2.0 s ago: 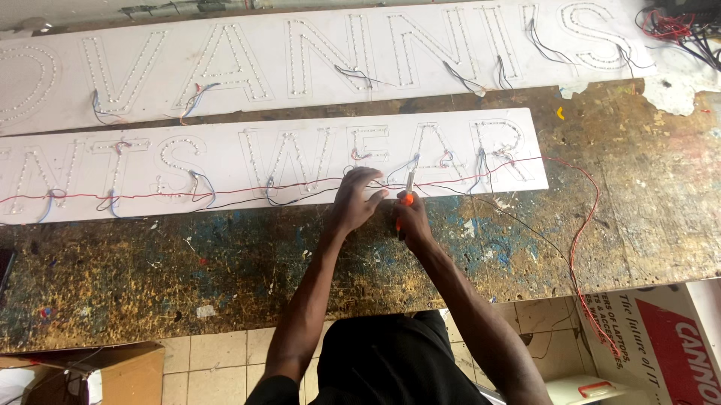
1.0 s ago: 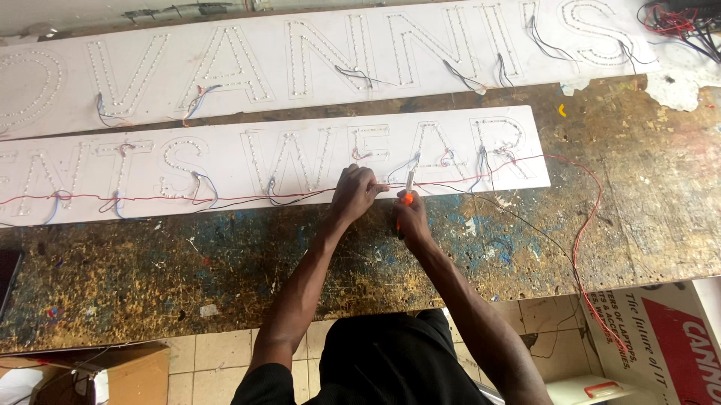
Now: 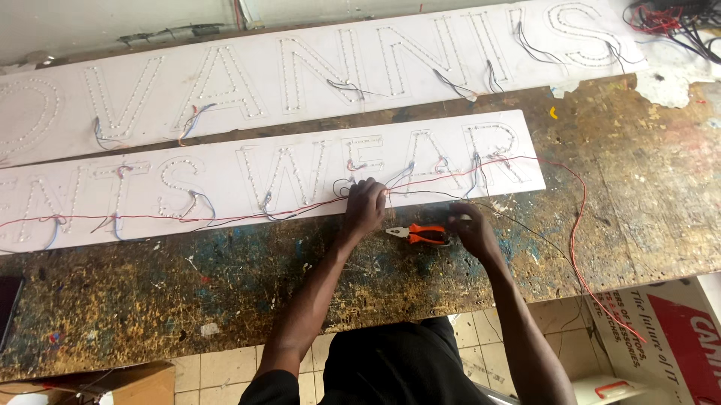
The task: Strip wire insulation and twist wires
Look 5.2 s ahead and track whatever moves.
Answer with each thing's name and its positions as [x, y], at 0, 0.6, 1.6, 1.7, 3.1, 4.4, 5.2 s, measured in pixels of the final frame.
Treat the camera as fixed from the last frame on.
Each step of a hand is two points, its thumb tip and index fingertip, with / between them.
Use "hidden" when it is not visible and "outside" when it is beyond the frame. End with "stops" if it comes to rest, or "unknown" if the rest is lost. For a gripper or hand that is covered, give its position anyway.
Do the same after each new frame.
right hand: [447, 219]/[447, 206] [540, 155]/[534, 153] [640, 145]/[639, 139] [629, 156]/[637, 154] [392, 210]/[386, 204] [393, 209]/[395, 209] [394, 208]/[394, 207]

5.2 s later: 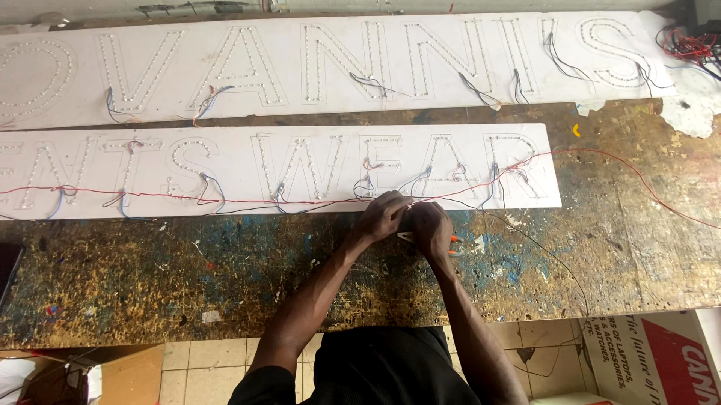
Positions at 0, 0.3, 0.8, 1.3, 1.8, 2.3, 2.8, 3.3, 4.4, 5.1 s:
left hand: [408, 207]/[416, 203] [407, 205]/[414, 201] [408, 204]/[414, 202] [402, 194]/[406, 195] [405, 198]/[410, 199] [406, 199]/[415, 199] [407, 201]/[411, 201] [407, 207]/[409, 204] stops
right hand: [413, 210]/[413, 208] [412, 208]/[414, 205] [411, 210]/[411, 204] [401, 215]/[402, 218] [412, 188]/[406, 200] [408, 207]/[407, 208] [407, 206]/[403, 210] [407, 207]/[403, 201] [416, 208]/[416, 213] [417, 205]/[412, 222]

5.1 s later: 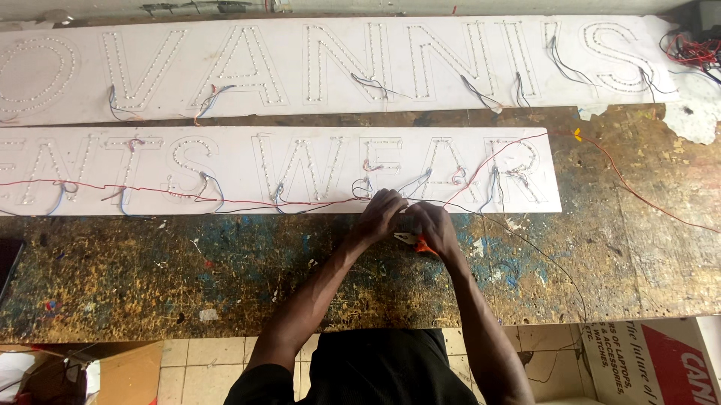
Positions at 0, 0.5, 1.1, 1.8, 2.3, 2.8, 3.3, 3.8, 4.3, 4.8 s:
right hand: [417, 207]/[411, 224] [411, 205]/[404, 205] [408, 206]/[408, 206] [407, 206]/[409, 208] [415, 202]/[411, 207] [409, 208]/[411, 214] [413, 203]/[416, 192] [401, 204]/[396, 203] [405, 212]/[404, 205] [408, 208]/[407, 204]

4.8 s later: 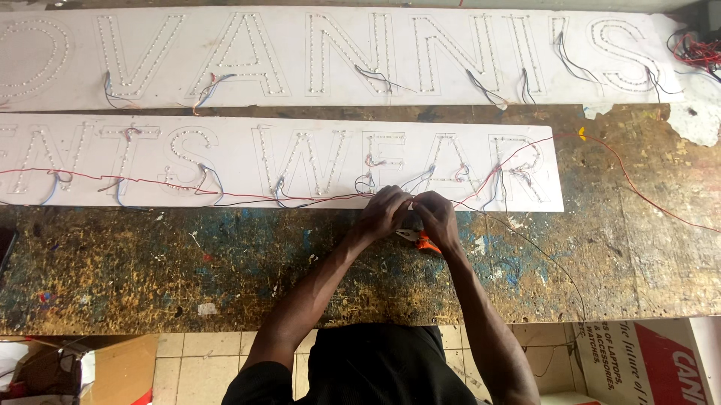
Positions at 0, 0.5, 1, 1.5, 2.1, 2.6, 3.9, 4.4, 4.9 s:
right hand: [411, 205]/[410, 201] [413, 202]/[411, 200] [417, 204]/[412, 202] [415, 201]/[409, 204] [412, 210]/[405, 211] [415, 205]/[415, 203] [409, 208]/[410, 205] [423, 199]/[414, 205] [413, 211]/[410, 216]

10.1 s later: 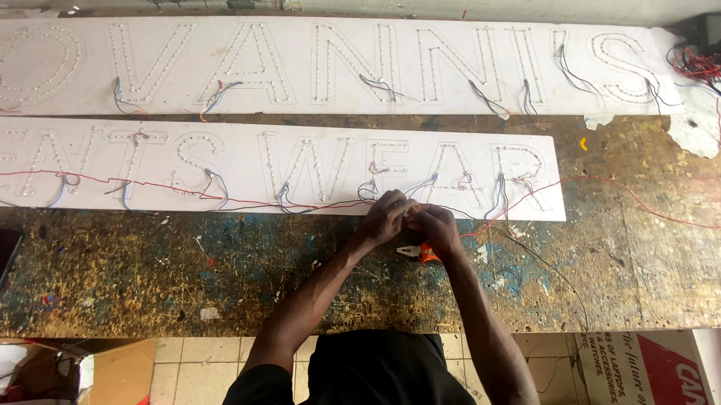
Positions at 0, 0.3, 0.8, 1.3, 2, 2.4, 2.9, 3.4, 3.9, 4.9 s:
right hand: [412, 210]/[409, 210] [407, 211]/[408, 206] [426, 200]/[413, 201] [410, 205]/[401, 214] [409, 210]/[407, 214] [410, 213]/[407, 215] [414, 211]/[405, 214] [413, 210]/[410, 210] [413, 210]/[410, 214] [409, 215]/[412, 215]

